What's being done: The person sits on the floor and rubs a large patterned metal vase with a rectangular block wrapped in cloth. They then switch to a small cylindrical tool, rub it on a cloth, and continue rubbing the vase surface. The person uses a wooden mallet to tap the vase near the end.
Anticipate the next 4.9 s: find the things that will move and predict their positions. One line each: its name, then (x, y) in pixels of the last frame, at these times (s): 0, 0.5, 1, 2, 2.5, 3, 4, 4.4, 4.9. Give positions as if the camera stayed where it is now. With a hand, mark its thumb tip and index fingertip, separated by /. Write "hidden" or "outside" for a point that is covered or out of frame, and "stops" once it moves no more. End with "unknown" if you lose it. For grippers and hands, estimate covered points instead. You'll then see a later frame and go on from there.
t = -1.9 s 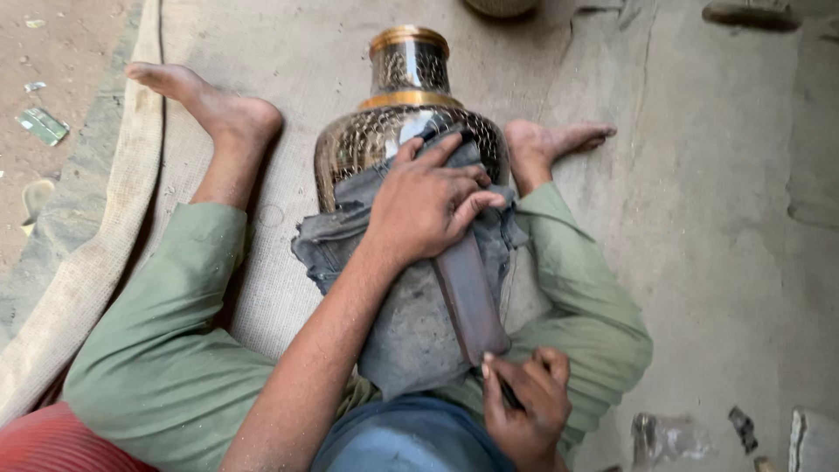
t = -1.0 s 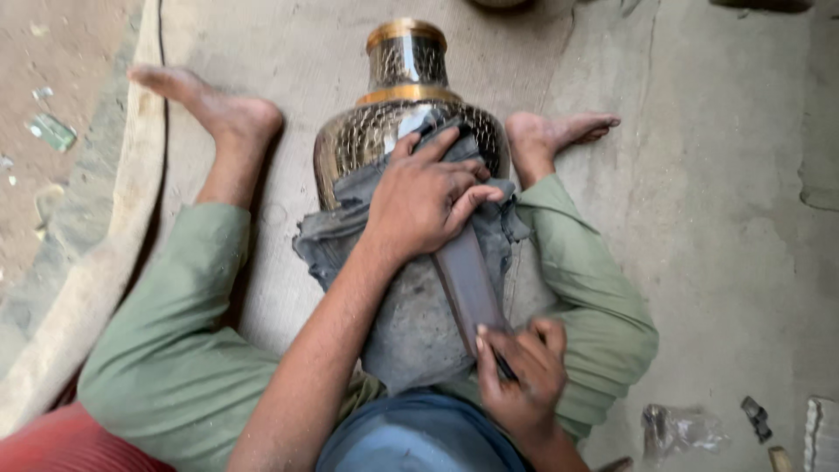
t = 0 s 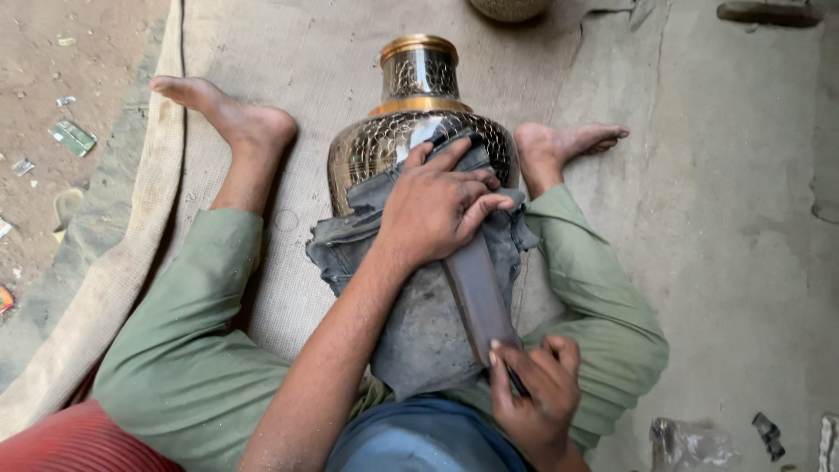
small dark engraving chisel: (514, 378) (511, 362) (515, 373) (517, 373) (507, 360) (507, 363) (510, 354) (513, 363) (503, 346)
right hand: (497, 352)/(497, 344) (492, 342)/(498, 345) (493, 337)/(496, 331) (498, 342)/(498, 330) (493, 344)/(491, 333) (495, 341)/(497, 336) (498, 341)/(497, 334) (496, 340)/(494, 332) (492, 329)/(493, 326)

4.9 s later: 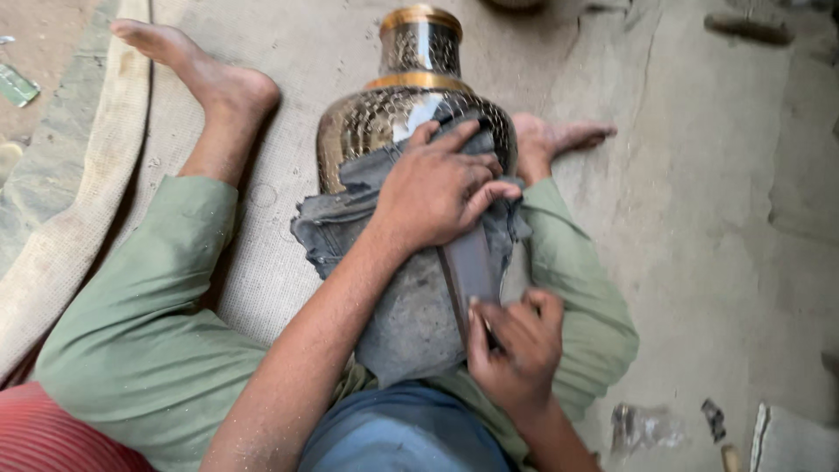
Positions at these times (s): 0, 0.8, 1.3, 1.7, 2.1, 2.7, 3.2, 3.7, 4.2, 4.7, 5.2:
small dark engraving chisel: (489, 336) (498, 369) (491, 345) (500, 368) (505, 377) (515, 391) (515, 398) (523, 398) (523, 399) (523, 394) (522, 387)
rectangular sharpening stone: (471, 275) (472, 281) (468, 277) (469, 283) (473, 286) (475, 289) (479, 294) stops
left hand: (513, 195)/(491, 177) (508, 195)/(485, 179) (507, 197)/(480, 187) (510, 195)/(486, 180) (512, 198)/(486, 176) (515, 199)/(494, 183) (519, 204)/(494, 188) (527, 208)/(501, 187) (531, 210)/(502, 194) (532, 211)/(503, 197) (535, 205)/(506, 185)
right hand: (479, 319)/(481, 316) (479, 337)/(481, 330) (475, 331)/(480, 330) (482, 333)/(484, 327) (489, 335)/(489, 329) (496, 363)/(498, 357) (499, 371)/(505, 375) (505, 373)/(512, 374) (505, 372)/(513, 370) (510, 371)/(517, 377) (502, 366)/(516, 374)

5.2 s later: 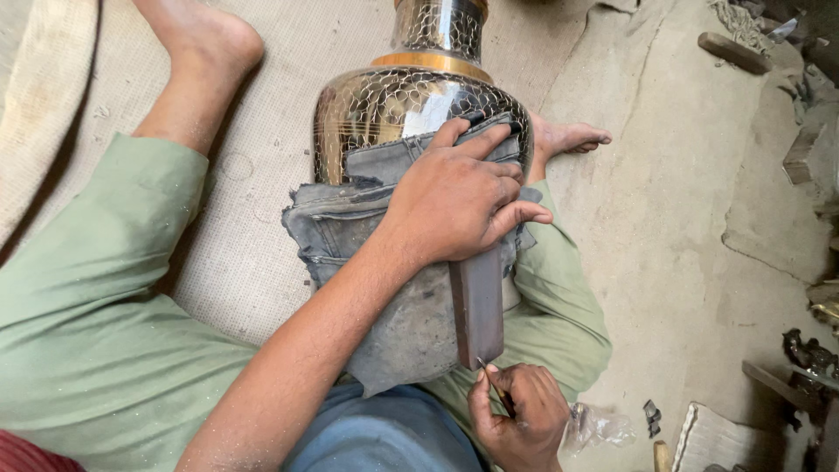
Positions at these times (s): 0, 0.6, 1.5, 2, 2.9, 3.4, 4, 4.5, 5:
small dark engraving chisel: (501, 393) (496, 368) (491, 357) (486, 345) (472, 340) (481, 359) (482, 363) (479, 349) (482, 354)
rectangular sharpening stone: (477, 300) (476, 293) (475, 289) stops
left hand: (541, 215)/(509, 189) (532, 209)/(507, 186) (531, 204)/(506, 180) (530, 206)/(501, 180) (518, 211)/(496, 184) (520, 207)/(494, 181) (514, 208)/(499, 184) (520, 209)/(496, 185) (524, 207)/(499, 180)
right hand: (482, 370)/(497, 381) (476, 346)/(492, 357) (474, 342)/(491, 356) (472, 335)/(492, 351) (462, 334)/(482, 354) (467, 337)/(484, 350) stops

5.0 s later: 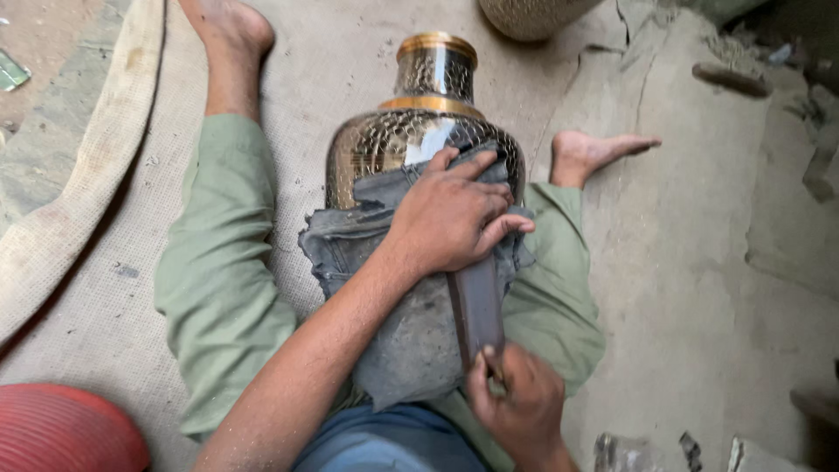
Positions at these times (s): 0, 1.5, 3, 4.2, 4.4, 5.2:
right hand: (480, 360)/(496, 367) (481, 364)/(496, 371) (478, 356)/(498, 371) (479, 357)/(495, 361) (476, 356)/(492, 359) (471, 348)/(487, 344)

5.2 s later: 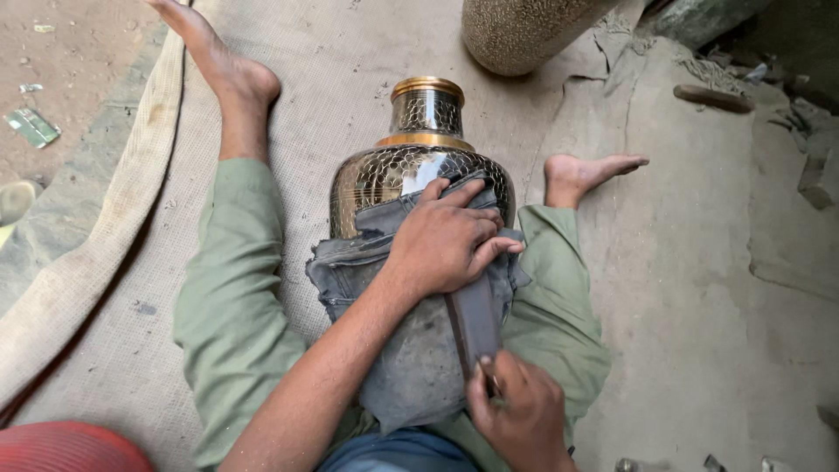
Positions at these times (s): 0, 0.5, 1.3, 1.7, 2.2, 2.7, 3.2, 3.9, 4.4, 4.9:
small dark engraving chisel: (490, 380) (485, 385) (466, 378) (460, 371) (476, 384) (477, 382) (474, 365) (473, 359) (486, 391) (478, 375)
rectangular sharpening stone: (473, 323) (470, 323) (459, 316) (456, 311) (464, 319) (464, 317) (466, 311) (464, 307) (470, 321) (467, 316)
left hand: (510, 248)/(494, 226) (508, 253)/(484, 238) (493, 249)/(473, 238) (492, 247)/(475, 232) (497, 246)/(483, 229) (499, 249)/(480, 239) stops
right hand: (476, 370)/(492, 364) (472, 374)/(487, 368) (458, 369)/(474, 374) (457, 370)/(471, 372) (467, 372)/(480, 373) (467, 374)/(479, 366) (465, 364)/(483, 367) (466, 360)/(483, 367) (473, 370)/(487, 367) (469, 370)/(483, 367)

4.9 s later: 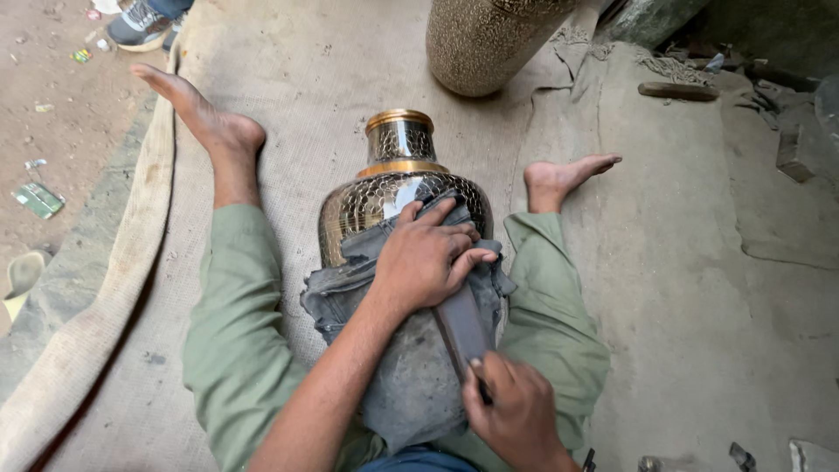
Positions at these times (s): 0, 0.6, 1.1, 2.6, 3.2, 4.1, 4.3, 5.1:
small dark engraving chisel: (481, 384) (482, 373) (491, 394) (446, 440) (438, 424) outside stops
rectangular sharpening stone: (463, 328) (460, 323) (466, 333) (446, 334) (422, 330) (399, 328) (405, 332) (418, 334)
left hand: (486, 257)/(467, 249) (487, 259)/(469, 250) (493, 258)/(473, 242) (459, 249)/(452, 235) (432, 240)/(413, 243) (408, 236)/(389, 256) (415, 242)/(391, 260) (427, 245)/(394, 250)
right hand: (472, 381)/(485, 376) (472, 375)/(490, 374) (476, 381)/(487, 374) (435, 422)/(445, 426) (430, 420)/(435, 423) outside (576, 462)/(589, 468) (570, 443)/(578, 447)

